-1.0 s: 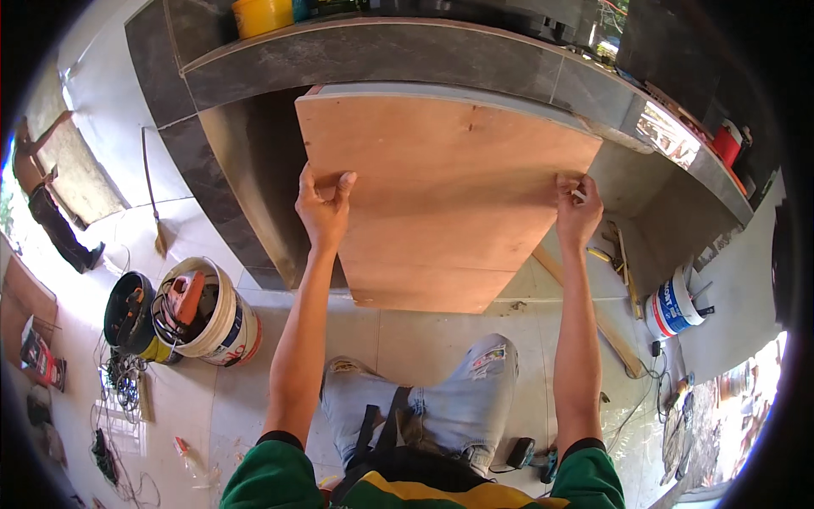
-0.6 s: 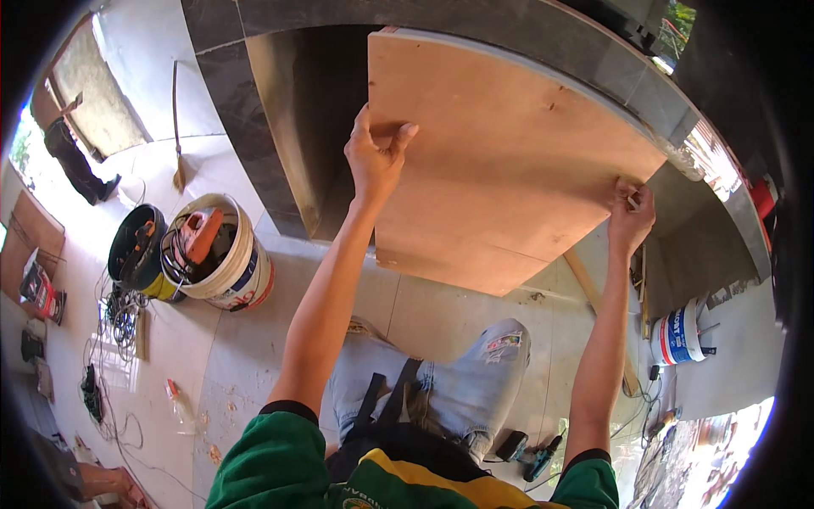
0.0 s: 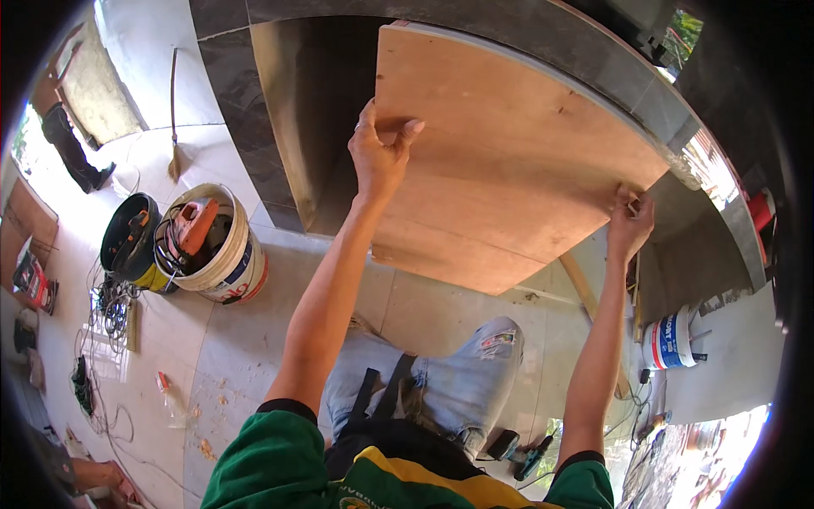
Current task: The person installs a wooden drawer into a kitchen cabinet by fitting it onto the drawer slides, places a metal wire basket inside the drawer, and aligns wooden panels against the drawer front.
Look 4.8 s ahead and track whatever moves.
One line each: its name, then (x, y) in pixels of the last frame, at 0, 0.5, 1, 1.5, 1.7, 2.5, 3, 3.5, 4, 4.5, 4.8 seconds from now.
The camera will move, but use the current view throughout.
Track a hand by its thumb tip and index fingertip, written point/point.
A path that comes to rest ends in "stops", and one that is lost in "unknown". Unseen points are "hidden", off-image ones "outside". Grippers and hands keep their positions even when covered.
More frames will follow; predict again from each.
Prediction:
rectangular plywood panel: (519, 135) (520, 120) (521, 134) (526, 119) (525, 124) (518, 129) (520, 127) (518, 128) (516, 129) (518, 157) (479, 271)
left hand: (423, 121)/(390, 97) (408, 121)/(384, 111) (399, 127)/(377, 123) (398, 132)/(379, 112) (403, 138)/(383, 119) (398, 138)/(380, 120) (403, 139)/(386, 117) (410, 138)/(390, 115) (408, 135)/(389, 121) (354, 142)/(338, 127) (322, 179)/(321, 147)
right hand: (621, 184)/(631, 190) (616, 181)/(624, 192) (606, 200)/(603, 214) (613, 189)/(611, 206) (612, 192)/(610, 211) (610, 195)/(609, 216) (609, 197)/(609, 214) (610, 199)/(609, 215) (607, 200)/(605, 218) (624, 254)/(616, 266) (602, 309)/(609, 289)

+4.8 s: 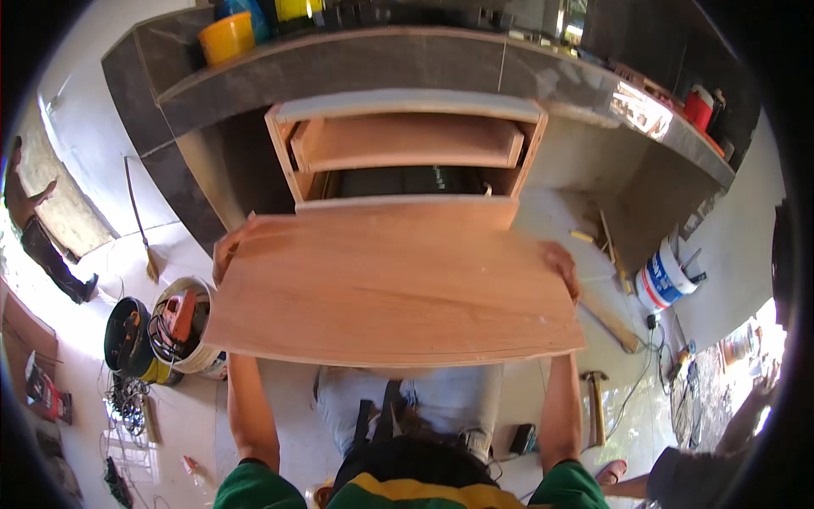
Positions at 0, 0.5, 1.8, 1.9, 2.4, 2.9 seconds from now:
rectangular plywood panel: (397, 286) (415, 301) (477, 264) (437, 253) (313, 347) (389, 446)
left hand: (253, 253)/(245, 229) (265, 279)/(260, 256) (385, 374)/(377, 366) (389, 373)/(366, 359) (338, 399)/(338, 404) (378, 470)/(399, 496)
right hand: (542, 277)/(545, 256) (535, 268)/(539, 246) (486, 325)/(505, 292) (478, 329)/(496, 292) (364, 349)/(351, 330) (411, 398)/(402, 416)

